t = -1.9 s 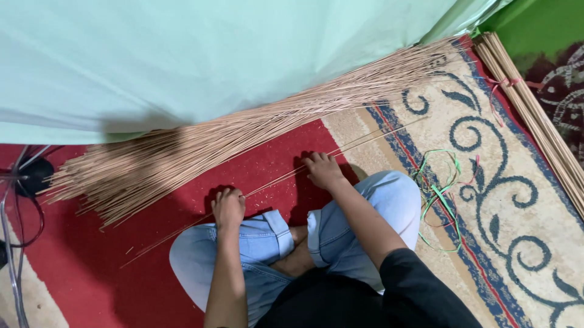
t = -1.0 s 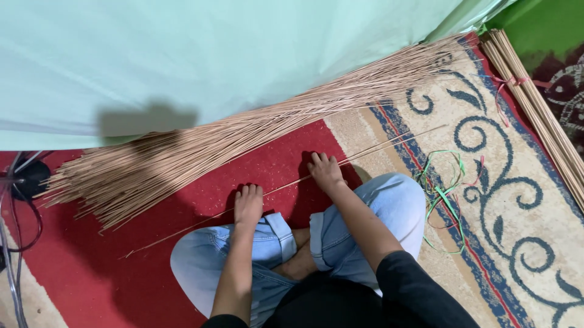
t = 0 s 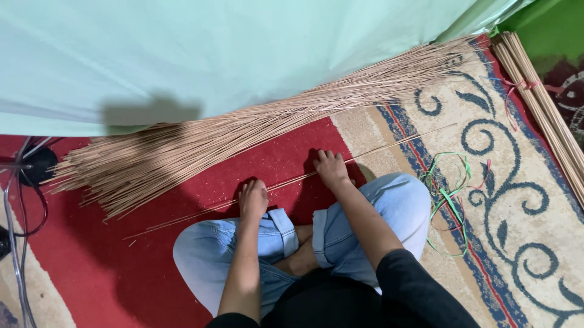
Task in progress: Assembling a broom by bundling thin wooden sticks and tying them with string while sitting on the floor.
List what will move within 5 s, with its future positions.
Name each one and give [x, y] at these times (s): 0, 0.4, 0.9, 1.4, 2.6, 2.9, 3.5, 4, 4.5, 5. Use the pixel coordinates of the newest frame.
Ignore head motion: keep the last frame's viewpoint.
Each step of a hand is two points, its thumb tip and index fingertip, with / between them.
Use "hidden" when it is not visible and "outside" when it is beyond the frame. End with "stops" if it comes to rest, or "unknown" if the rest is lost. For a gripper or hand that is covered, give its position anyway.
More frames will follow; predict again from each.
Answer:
small bunch of thin wooden sticks: [292, 181] [290, 181] [289, 181] [276, 183] [274, 182] [273, 183] [273, 184] [271, 184] stops
left hand: [263, 191]/[262, 191] [264, 194]/[261, 191] [270, 192]/[271, 189] [255, 203]/[249, 188] [259, 195]/[255, 185] [264, 201]/[259, 184] [264, 191]/[259, 185] [262, 192]/[255, 182] [246, 170]/[238, 155] [240, 176]/[237, 166]
right hand: [324, 168]/[318, 165] [320, 168]/[320, 162] [324, 168]/[322, 161] [318, 169]/[313, 162] [312, 171]/[308, 166] [311, 171]/[309, 165] [315, 168]/[313, 162] [323, 164]/[319, 157] [312, 169]/[315, 159] [305, 164]/[304, 149]

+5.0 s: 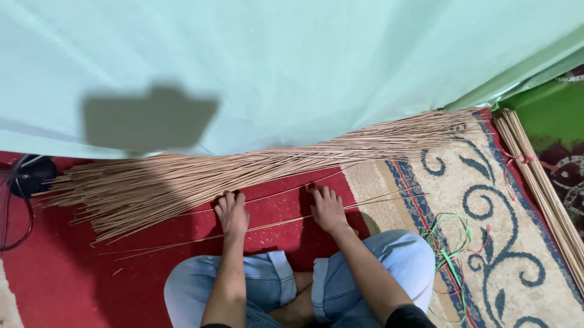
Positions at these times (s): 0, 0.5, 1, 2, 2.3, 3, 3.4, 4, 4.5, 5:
thin wooden stick: [270, 195] [266, 205] [271, 215] [294, 206] [321, 183] [390, 189] [272, 145] [136, 177] [156, 189] [121, 165]
left hand: [244, 211]/[243, 201] [236, 216]/[225, 217] [229, 227]/[226, 224] [235, 230]/[233, 229] [227, 231]/[228, 231] [241, 235]/[238, 233] [239, 222]/[240, 221] [287, 221]/[299, 214] [244, 227]/[244, 217] [247, 206]/[258, 206]
right hand: [312, 208]/[313, 193] [317, 196]/[318, 193] [323, 208]/[320, 202] [334, 198]/[332, 191] [344, 197]/[349, 194] [344, 193]/[328, 193] [307, 225]/[303, 210] [299, 232]/[295, 218] [314, 223]/[312, 220] [322, 232]/[322, 227]

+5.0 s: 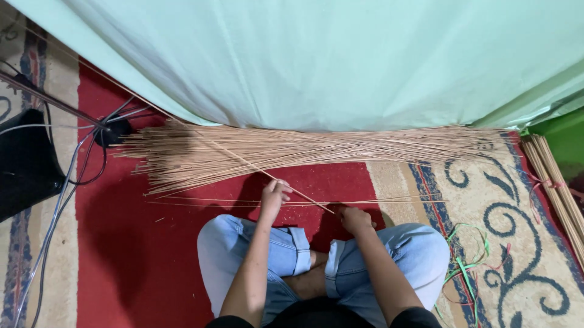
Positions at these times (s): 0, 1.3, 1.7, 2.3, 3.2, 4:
thin wooden stick: [187, 128] [212, 176] [211, 178] [211, 174] [230, 180] [234, 181]
left hand: [280, 181]/[288, 184] [242, 195]/[225, 186] [240, 196]/[225, 186] [251, 195]/[237, 190] [254, 198]/[242, 193] [258, 204]/[244, 196]

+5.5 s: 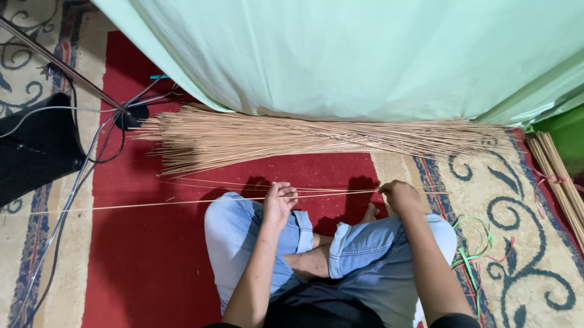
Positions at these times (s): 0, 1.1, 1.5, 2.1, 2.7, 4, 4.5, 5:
thin wooden stick: hidden hidden hidden [280, 163] [264, 180] [189, 95] [179, 179] [224, 158]
left hand: [272, 181]/[285, 182] [289, 189]/[284, 186] [292, 195]/[291, 185] [271, 173]/[267, 162] [271, 179]/[267, 177] [296, 150]/[304, 155] [283, 184]/[284, 177] [271, 182]/[262, 179]
right hand: [390, 190]/[383, 190] [387, 190]/[384, 191] [378, 190]/[380, 184] [366, 185]/[368, 185] [356, 171]/[358, 150] [341, 191]/[342, 171] [359, 195]/[358, 196] [362, 202]/[359, 201]

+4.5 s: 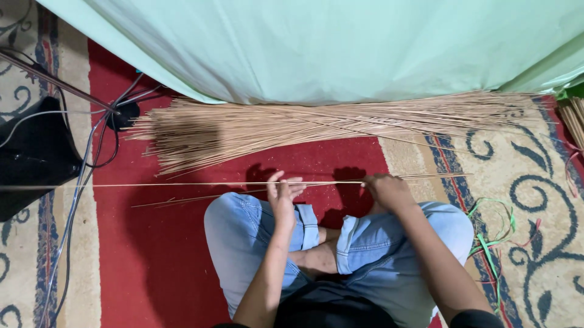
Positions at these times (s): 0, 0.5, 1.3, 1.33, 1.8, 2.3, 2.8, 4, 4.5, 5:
small bunch of thin wooden sticks: [308, 185] [308, 185] [308, 185] [308, 185] [308, 185] [308, 185] [308, 185] [307, 186] [303, 184] [252, 189]
thin wooden stick: [173, 184] [220, 156] [228, 160] [228, 160] [237, 163] [232, 164] [258, 117] hidden hidden hidden
left hand: [283, 181]/[283, 173] [272, 177]/[263, 174] [240, 167]/[243, 168] [241, 167]/[242, 168] [247, 169]/[248, 169] [254, 169]/[253, 170] [287, 192]/[284, 189] [309, 189]/[303, 183] [303, 190]/[303, 184] [248, 193]/[243, 196]
right hand: [366, 187]/[365, 186] [371, 192]/[367, 190] [356, 188]/[360, 187] [357, 188]/[361, 186] [362, 186]/[365, 184] [370, 184]/[369, 182] [415, 171]/[409, 170] [386, 181]/[389, 171] [385, 181]/[388, 168] [402, 166]/[407, 171]

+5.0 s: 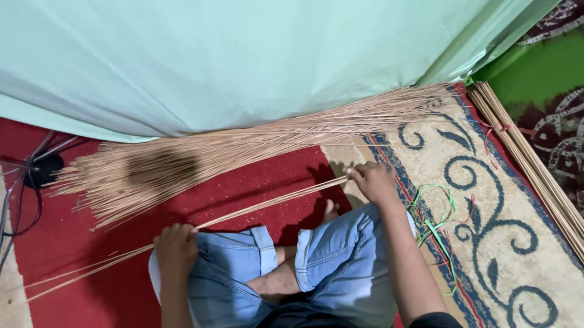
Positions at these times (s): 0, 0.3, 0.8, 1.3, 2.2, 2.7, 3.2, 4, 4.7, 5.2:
small bunch of thin wooden sticks: [201, 226] [202, 237] [203, 243] [211, 254] outside outside outside outside outside outside
left hand: [197, 231]/[192, 235] [204, 234]/[200, 243] [212, 238]/[206, 245] [213, 250]/[208, 256] [239, 312]/[230, 317] [234, 324]/outside [253, 327]/outside outside outside outside
right hand: [344, 174]/[351, 177] [366, 162]/[364, 165] [371, 161]/[358, 158] [399, 171]/[388, 166] [393, 248]/[379, 253] [394, 263]/[390, 248] [391, 266]/[388, 258] [335, 305]/[339, 301] [341, 310]/[355, 303] [342, 308]/[353, 302]

